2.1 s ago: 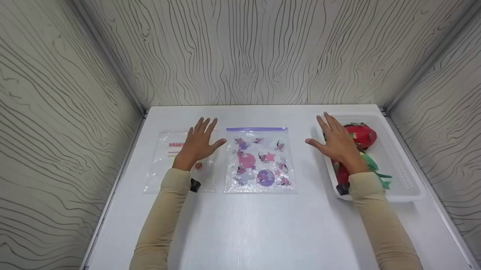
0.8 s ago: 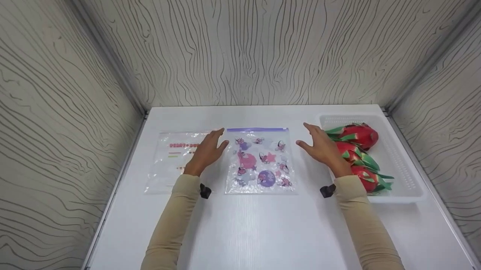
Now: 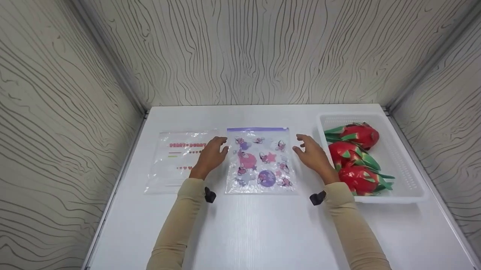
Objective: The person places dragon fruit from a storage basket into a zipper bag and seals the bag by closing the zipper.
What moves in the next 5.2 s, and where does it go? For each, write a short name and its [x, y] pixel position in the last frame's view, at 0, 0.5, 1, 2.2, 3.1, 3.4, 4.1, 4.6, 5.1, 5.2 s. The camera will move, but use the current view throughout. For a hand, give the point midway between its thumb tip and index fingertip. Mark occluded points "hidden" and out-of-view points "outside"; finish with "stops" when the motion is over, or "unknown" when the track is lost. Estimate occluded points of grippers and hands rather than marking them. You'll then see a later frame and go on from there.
left hand: [234, 150] [233, 153] [235, 157] [234, 160] [233, 160] [233, 159] [233, 153] [235, 149] [236, 145] [237, 144]
right hand: [301, 148] [299, 152] [297, 155] [297, 161] [299, 161] [300, 159] [301, 150] [302, 147] stops

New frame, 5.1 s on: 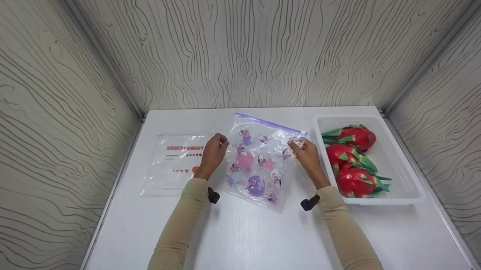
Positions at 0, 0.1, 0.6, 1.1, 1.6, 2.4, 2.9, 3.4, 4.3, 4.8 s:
clear cartoon-print bag with purple zipper: [262, 160] [263, 160] [265, 157] [265, 154] [263, 153] [257, 156] [255, 156] [253, 156] [257, 148] [258, 149]
left hand: [234, 148] [235, 147] [239, 147] [253, 145] [262, 142] [267, 141] [266, 143] [268, 145] [275, 152] [274, 158]
right hand: [296, 149] [296, 148] [294, 146] [292, 148] [288, 152] [282, 162] [276, 162] [276, 162] [276, 156] [279, 158]

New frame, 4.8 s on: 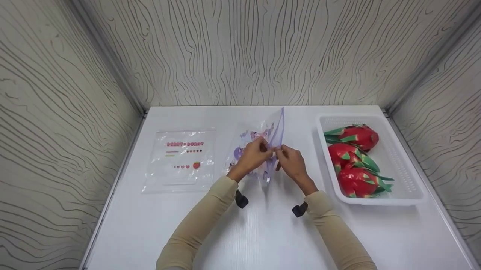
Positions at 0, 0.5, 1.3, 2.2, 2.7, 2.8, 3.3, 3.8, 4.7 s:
left hand: [276, 157] [273, 154] [257, 150] [251, 146] [254, 146] stops
right hand: [280, 156] [280, 155] [288, 153] [290, 153] [287, 151] [287, 150] [290, 146] [298, 143] [312, 139]

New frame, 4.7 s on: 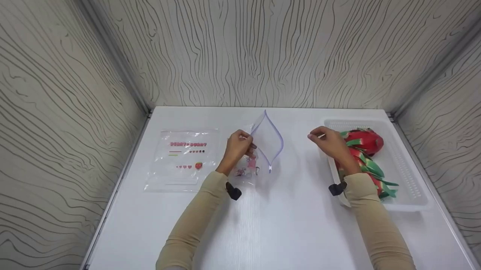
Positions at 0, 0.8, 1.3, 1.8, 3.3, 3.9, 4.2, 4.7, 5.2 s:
right hand: [316, 142] [332, 142] [341, 145] [346, 148] [352, 160] stops

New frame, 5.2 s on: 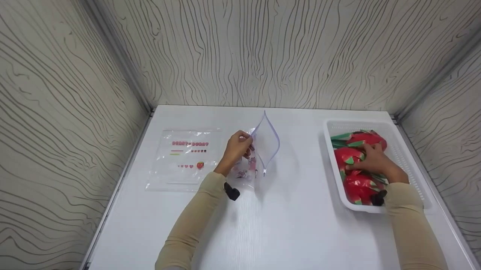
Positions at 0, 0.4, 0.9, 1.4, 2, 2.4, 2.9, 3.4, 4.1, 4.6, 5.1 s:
red dragon fruit with green leaves: [350, 158] [350, 158] [349, 158] [349, 154] [350, 151] [350, 149] [350, 145] [349, 143] [350, 140] [348, 137] [346, 135]
right hand: [358, 163] [358, 164] [359, 163] [358, 161] [357, 158] [359, 155] [358, 152] [359, 151] [359, 147] [358, 145] [355, 143]

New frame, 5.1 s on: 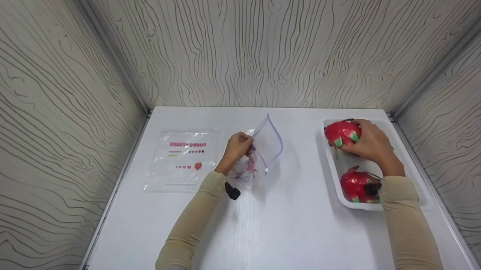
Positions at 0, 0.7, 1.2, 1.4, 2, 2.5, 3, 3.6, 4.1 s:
red dragon fruit with green leaves: [343, 133] [338, 130] [334, 129] [332, 129] [323, 129] [316, 130] [311, 131] [305, 131] [299, 131]
right hand: [352, 141] [347, 138] [343, 136] [342, 136] [333, 135] [326, 137] [321, 139] [314, 138] [309, 137]

